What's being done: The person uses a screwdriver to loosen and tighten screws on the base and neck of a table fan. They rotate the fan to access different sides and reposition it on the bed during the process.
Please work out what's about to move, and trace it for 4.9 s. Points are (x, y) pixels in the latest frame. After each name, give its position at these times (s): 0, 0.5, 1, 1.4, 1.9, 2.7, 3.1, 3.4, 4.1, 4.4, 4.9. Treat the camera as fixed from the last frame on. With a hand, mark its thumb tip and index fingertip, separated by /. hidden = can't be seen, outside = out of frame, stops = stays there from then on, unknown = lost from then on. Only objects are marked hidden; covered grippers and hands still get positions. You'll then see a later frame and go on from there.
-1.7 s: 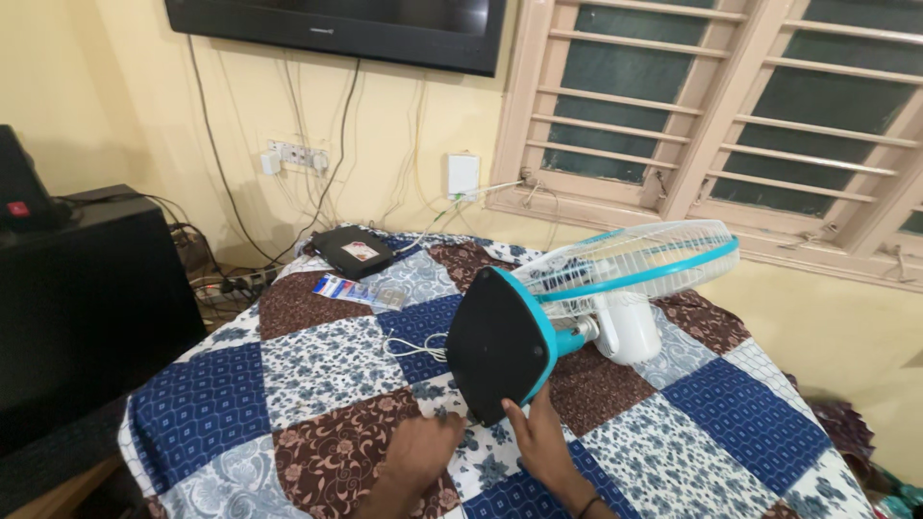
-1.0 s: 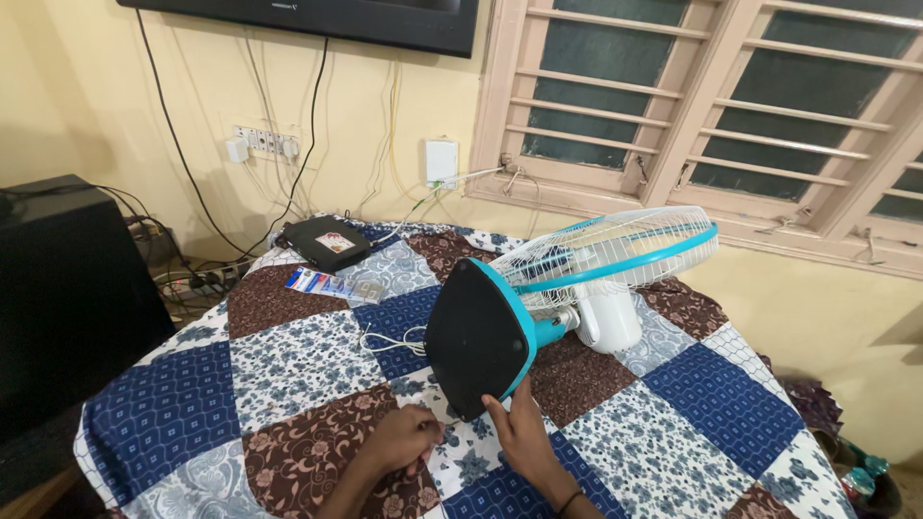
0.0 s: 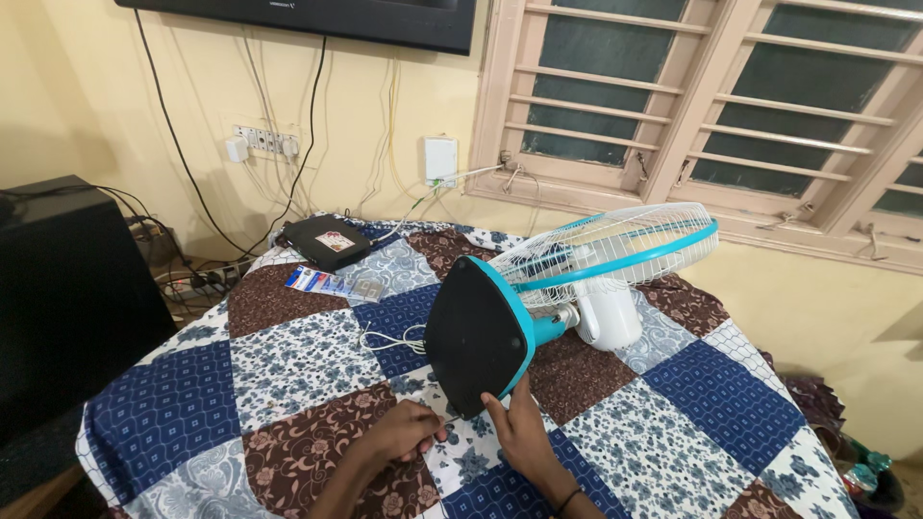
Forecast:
left hand: (440, 425)/(439, 442) (440, 420)/(441, 441) (438, 422)/(441, 439) (442, 417)/(440, 438) (441, 415)/(442, 440) (434, 427)/(433, 427) (442, 424)/(434, 426) (444, 422)/(439, 426) (434, 428)/(439, 418) (433, 432)/(437, 418) (446, 419)/(438, 428)

